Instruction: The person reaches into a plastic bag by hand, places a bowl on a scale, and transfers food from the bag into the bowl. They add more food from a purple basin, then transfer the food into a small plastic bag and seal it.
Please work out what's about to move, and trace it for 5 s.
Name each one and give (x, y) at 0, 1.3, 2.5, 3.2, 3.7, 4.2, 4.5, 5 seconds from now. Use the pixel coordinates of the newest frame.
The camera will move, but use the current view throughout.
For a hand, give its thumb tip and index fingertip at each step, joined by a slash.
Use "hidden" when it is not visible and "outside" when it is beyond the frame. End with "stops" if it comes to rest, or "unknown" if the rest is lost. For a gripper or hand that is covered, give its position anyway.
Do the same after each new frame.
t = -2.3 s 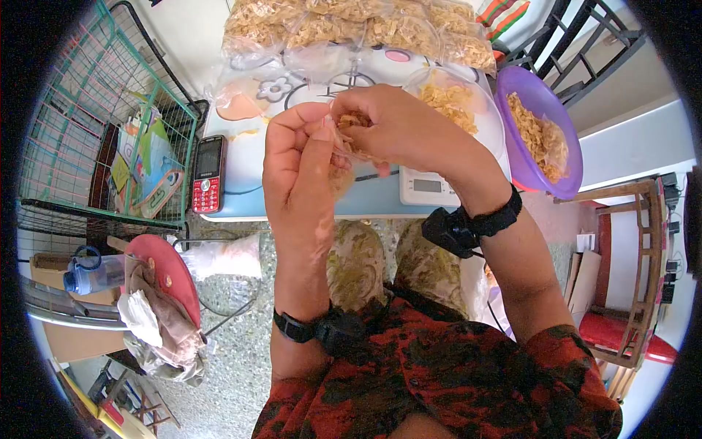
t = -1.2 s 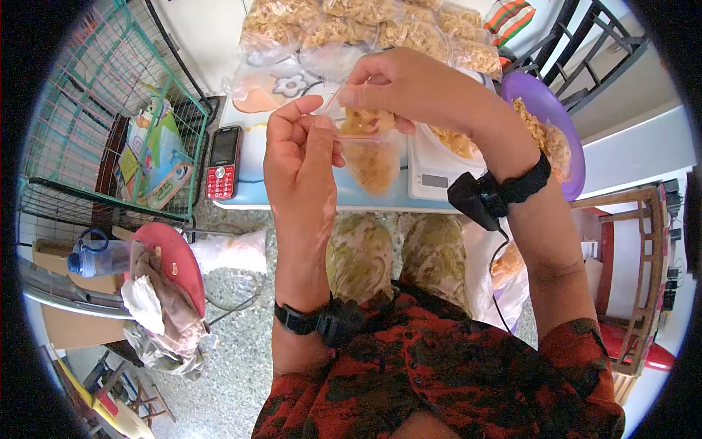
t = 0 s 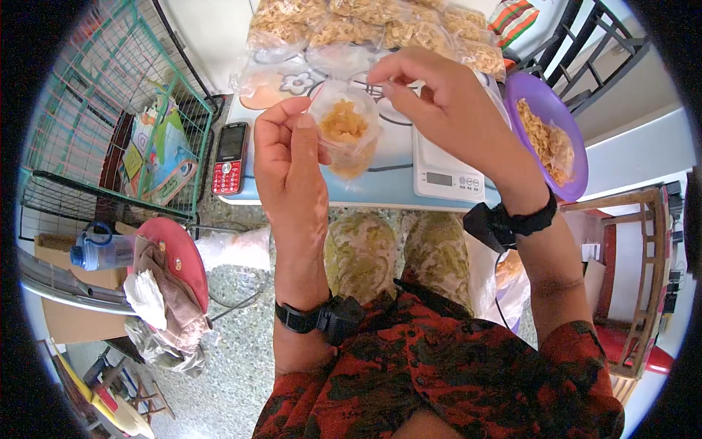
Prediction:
small clear zip bag: (346, 132) (341, 136) (335, 129) (360, 119) (374, 113) (389, 115) (391, 119) (405, 124)
left hand: (306, 115)/(305, 104) (318, 119)/(313, 106) (308, 123)/(294, 133) (346, 94)/(343, 96) (353, 91)/(350, 94) (362, 85)/(361, 89) (367, 74)/(363, 78) (389, 87)/(385, 92)
right hand: (391, 94)/(381, 85) (375, 162)/(352, 139) (351, 89)/(361, 89) (395, 133)/(374, 115) (426, 148)/(400, 134) (507, 121)/(500, 91) (477, 126)/(466, 83) (478, 111)/(474, 97)

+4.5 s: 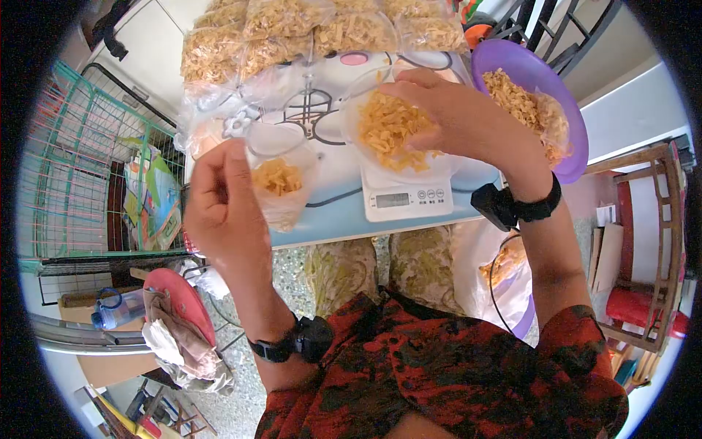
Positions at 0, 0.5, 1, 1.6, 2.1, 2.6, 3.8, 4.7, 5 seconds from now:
small clear zip bag: (281, 181) (305, 176) (305, 186) (305, 184) (314, 178) (303, 190) (268, 202) (293, 192) (311, 189)
handful of yellow dried food strips: hidden hidden hidden (418, 108) (427, 91) (306, 166) hidden hidden hidden
left hand: (236, 146)/(241, 145) (272, 144)/(277, 144) (273, 159)/(277, 156) (272, 153)/(278, 151) (282, 157)/(286, 150) (273, 164)/(283, 159) (221, 181)/(232, 176) (252, 165)/(261, 161) (258, 166)/(268, 162)
right hand: (415, 136)/(387, 87) (416, 115)/(408, 99) (431, 126)/(414, 97) (424, 114)/(419, 98) (448, 87)/(431, 75) (313, 171)/(312, 152) (318, 151)/(300, 138) (430, 116)/(430, 98) (418, 139)/(409, 92)

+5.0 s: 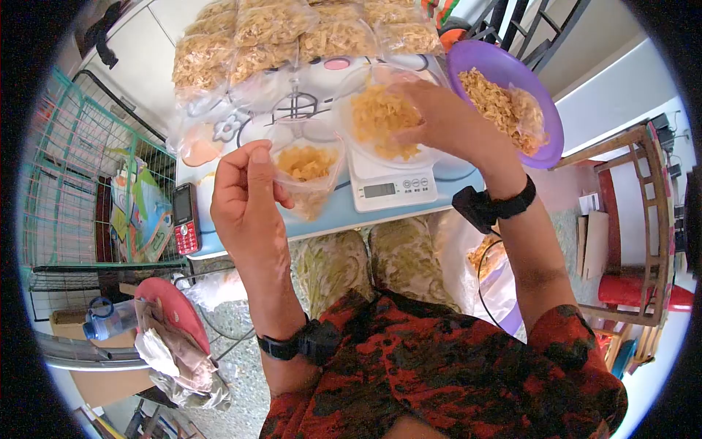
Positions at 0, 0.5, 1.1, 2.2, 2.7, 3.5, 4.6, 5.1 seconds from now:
small clear zip bag: (307, 171) (289, 169) (293, 170) (296, 171) (300, 171) (289, 182) (264, 181) (252, 187)
handful of yellow dried food strips: hidden hidden hidden (407, 101) (427, 66) (285, 145) (261, 169) hidden
small clump of yellow food strips: hidden hidden hidden hidden hidden (315, 193) (318, 227) (318, 227)
left hand: (258, 149)/(267, 148) (239, 152)/(249, 148) (251, 153)/(260, 152) (254, 155)/(263, 154) (261, 154)/(269, 151) (252, 151)/(261, 152) (228, 159)/(240, 159) (215, 166)/(227, 167)
right hand: (401, 130)/(390, 88) (401, 140)/(383, 109) (400, 106)/(405, 102) (404, 107)/(403, 99) (436, 68)/(431, 63) (307, 157)/(304, 143) (286, 168)/(274, 155) (281, 167)/(260, 158)

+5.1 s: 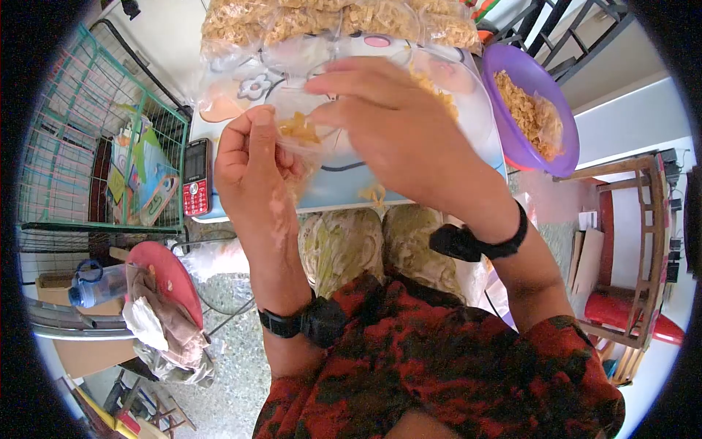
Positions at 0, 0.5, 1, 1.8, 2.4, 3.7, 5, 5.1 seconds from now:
small clear zip bag: (301, 140) (309, 147) (336, 144) (336, 151) (370, 114) (374, 116) stops
small clump of yellow food strips: (374, 195) (374, 196) (390, 168) hidden hidden hidden hidden hidden
handful of yellow dried food strips: hidden hidden hidden hidden hidden (424, 103) (425, 68) (385, 88)
left hand: (262, 110)/(273, 115) (267, 123)/(275, 120) (294, 112)/(301, 114) (307, 115)/(313, 119) (327, 98)/(330, 98) (334, 100)/(335, 99) stops
right hand: (348, 121)/(327, 106) (390, 228)/(377, 199) (405, 199)/(400, 172) (378, 177)/(342, 149) (412, 107)/(413, 74) (432, 121)/(414, 80) (445, 71)/(428, 64) (405, 97)/(393, 81)

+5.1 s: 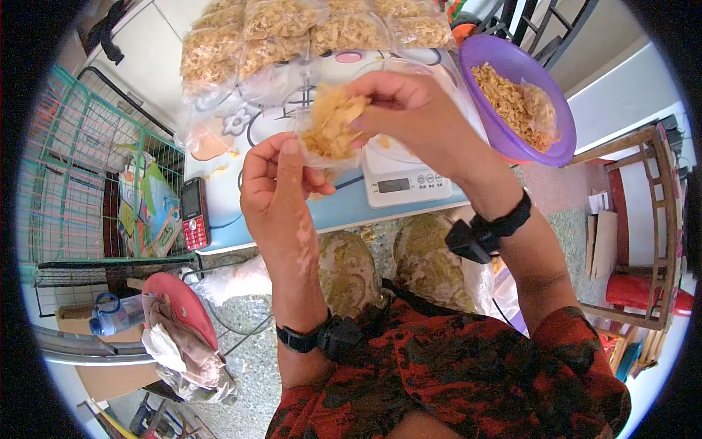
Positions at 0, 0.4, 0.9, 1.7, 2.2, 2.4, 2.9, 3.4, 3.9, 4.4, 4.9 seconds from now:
small clear zip bag: (327, 151) (314, 168) (291, 180) (291, 167) (303, 161) (300, 163) (302, 164) (306, 160) (313, 155) stops
handful of yellow dried food strips: (337, 115) (314, 149) (298, 154) hidden hidden hidden hidden hidden hidden hidden hidden
handful of yellow dried food strips: hidden hidden hidden hidden hidden hidden hidden (381, 120) (392, 114) (387, 120) (401, 82)
left hand: (288, 140)/(294, 139) (288, 145)/(295, 143) (262, 148)/(271, 149) (249, 155)/(259, 155) (261, 147)/(269, 150) (260, 150)/(269, 152) (262, 152)/(270, 154) (267, 148)/(275, 148) (270, 145)/(278, 143) (272, 141)/(279, 141) (276, 142)/(283, 140)
right hand: (357, 121)/(345, 106) (317, 158)/(316, 149) (291, 163)/(300, 161) (437, 115)/(434, 120) (392, 95)/(374, 89) (404, 107)/(385, 100) (400, 102)/(393, 84) (389, 132)/(377, 112) (410, 128)/(383, 91) (400, 124)/(388, 114) (406, 87)/(402, 84)

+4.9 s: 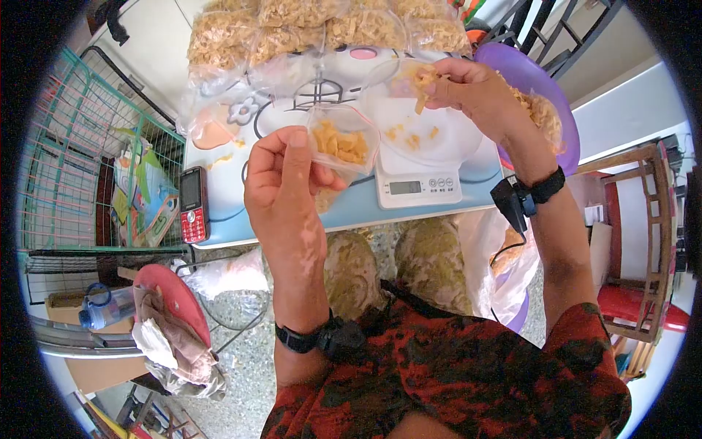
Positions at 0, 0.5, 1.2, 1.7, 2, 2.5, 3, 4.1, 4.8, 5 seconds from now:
small clear zip bag: (340, 148) (340, 151) (320, 169) (319, 162) (321, 163) (325, 162) (312, 141) (327, 133) (324, 136) (330, 134)
handful of yellow dried food strips: (423, 83) (342, 118) (326, 147) (315, 138) hidden hidden hidden hidden hidden hidden
left hand: (297, 133)/(303, 132) (300, 134)/(306, 130) (287, 138)/(294, 136) (279, 137)/(288, 139) (281, 141)/(288, 143) (297, 139)/(305, 140) (262, 143)/(267, 143) (275, 136)/(282, 139) (273, 142)/(281, 140) (283, 134)/(287, 139)
right hand: (429, 88)/(423, 85) (357, 121)/(349, 110) (334, 156)/(334, 145) (329, 138)/(332, 130) (321, 130)/(321, 124) (322, 148)/(319, 138) (430, 100)/(426, 90) (419, 132)/(412, 106) (411, 110)/(414, 111) (414, 73)/(412, 70)

